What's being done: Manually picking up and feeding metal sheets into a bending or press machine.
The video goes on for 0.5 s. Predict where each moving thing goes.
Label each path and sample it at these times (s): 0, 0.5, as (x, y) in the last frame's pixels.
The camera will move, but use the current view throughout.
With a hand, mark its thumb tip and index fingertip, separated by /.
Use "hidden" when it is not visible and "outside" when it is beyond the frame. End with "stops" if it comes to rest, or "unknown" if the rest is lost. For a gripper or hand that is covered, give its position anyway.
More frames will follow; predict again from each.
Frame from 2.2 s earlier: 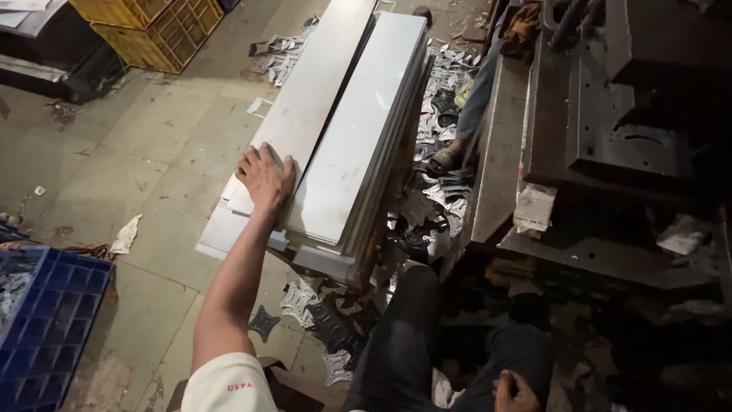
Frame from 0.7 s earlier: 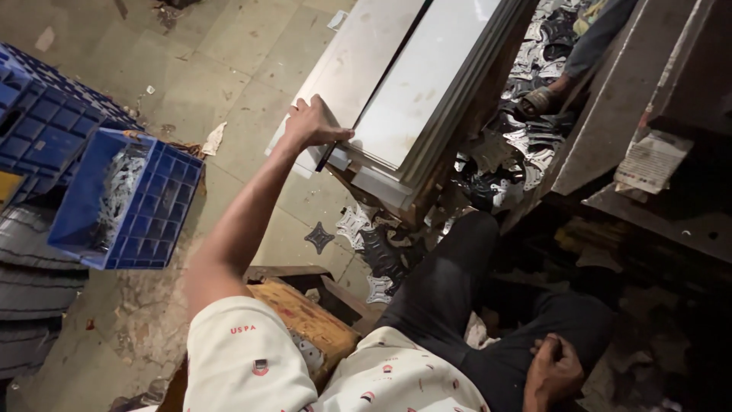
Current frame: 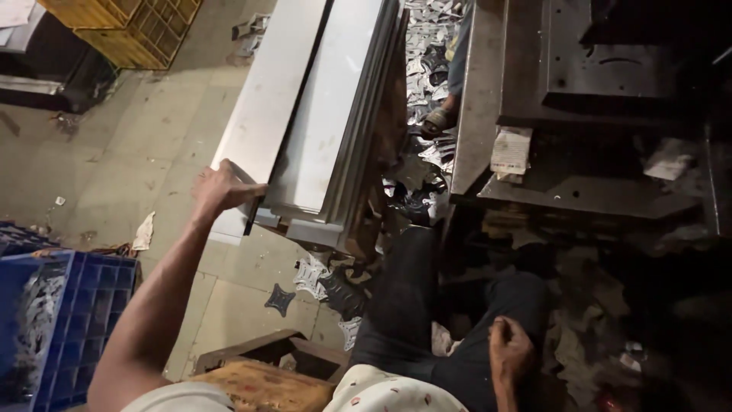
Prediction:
long grey metal sheet: (274, 82) (291, 84)
left hand: (263, 192)/(225, 170) (292, 219)/(244, 185)
right hand: (500, 320)/(500, 319) (459, 296)/(455, 295)

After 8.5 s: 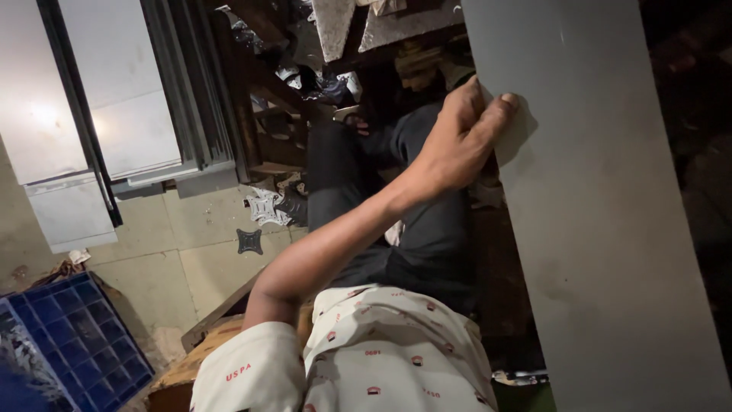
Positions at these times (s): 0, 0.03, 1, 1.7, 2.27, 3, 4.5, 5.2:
long grey metal sheet: (589, 183) (591, 184) (607, 199) (571, 183) (555, 179) (559, 158) (569, 98) (552, 76)
left hand: (509, 96)/(520, 93) (511, 95)/(520, 94) (520, 122)/(530, 104) (482, 56)/(487, 64) (489, 91)/(493, 91) (480, 78)/(482, 63) (499, 37)/(500, 41) (500, 99)/(503, 73)

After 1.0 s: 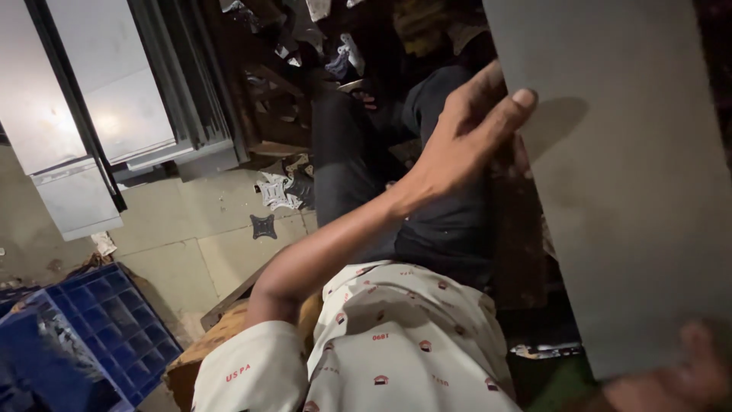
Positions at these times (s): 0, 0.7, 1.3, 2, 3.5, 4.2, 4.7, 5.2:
long grey metal sheet: (627, 172) (591, 157) (573, 154) (576, 131) (584, 61) (565, 38) outside outside
left hand: (526, 90)/(540, 71) (486, 21)/(494, 31) (493, 59)/(499, 59) (485, 46)/(488, 30) outside/(507, 4) (506, 67)/(512, 40) outside outside

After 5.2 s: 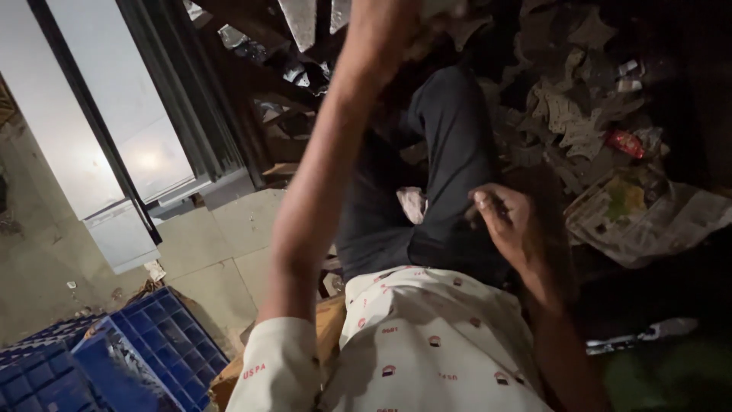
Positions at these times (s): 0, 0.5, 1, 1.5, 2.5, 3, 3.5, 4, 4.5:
long grey metal sheet: (440, 7) outside outside outside hidden hidden hidden hidden hidden
left hand: outside/(438, 4) outside outside outside outside outside outside outside (446, 192)/(439, 176)
right hand: (479, 195)/(471, 200) (464, 200)/(462, 208) (457, 195)/(454, 196) (458, 187)/(455, 189) (455, 187)/(452, 188) (456, 210)/(454, 209) (468, 193)/(467, 191) (471, 193)/(467, 192) (469, 197)/(464, 198)

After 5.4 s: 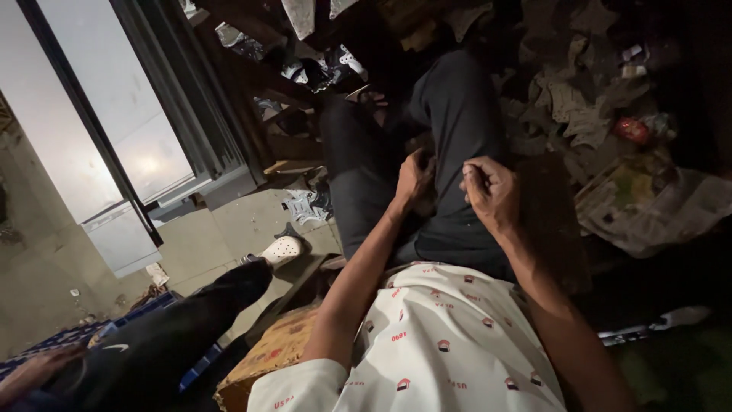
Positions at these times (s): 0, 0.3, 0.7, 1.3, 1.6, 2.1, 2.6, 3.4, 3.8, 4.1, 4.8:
right hand: (467, 166)/(461, 170) (467, 166)/(462, 167) (467, 166)/(462, 168) (465, 177)/(460, 177) (467, 174)/(462, 176) (467, 174)/(462, 176) (467, 171)/(462, 172) (467, 170)/(462, 172) (468, 170)/(463, 171) (470, 177)/(467, 178) (493, 167)/(487, 170)

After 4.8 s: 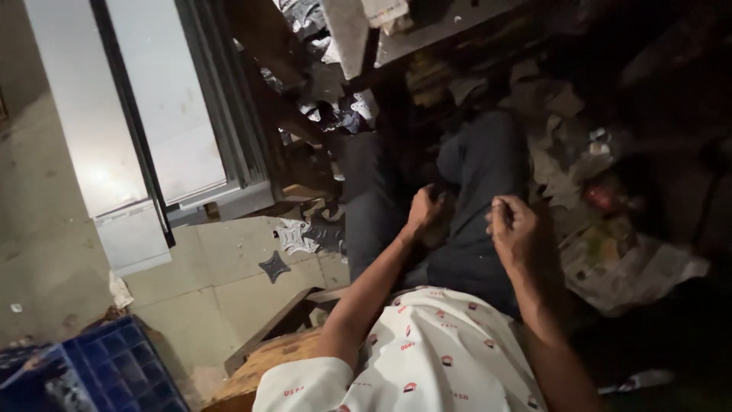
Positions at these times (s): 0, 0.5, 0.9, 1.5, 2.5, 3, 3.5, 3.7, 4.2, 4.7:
long grey metal sheet: (89, 105) (89, 105) (89, 105) (89, 105) (128, 157) (120, 136) (152, 122) (142, 102) (114, 81) (62, 114)
left hand: (443, 193)/(435, 185) (447, 194)/(447, 191) (442, 192)/(442, 187) (274, 60)/(252, 40) (180, 201)/(117, 197) (172, 201)/(120, 193) (249, 211)/(186, 188) (251, 201)/(196, 187) (242, 191)/(191, 185) (249, 184)/(207, 183)
right hand: (496, 201)/(490, 204) (490, 195)/(484, 197) (487, 201)/(484, 203) (483, 197)/(487, 197) (487, 199)/(486, 198) (485, 203)/(484, 202) (482, 203)/(483, 202) (482, 203)/(483, 201) (486, 194)/(488, 193) (409, 171)/(408, 169)

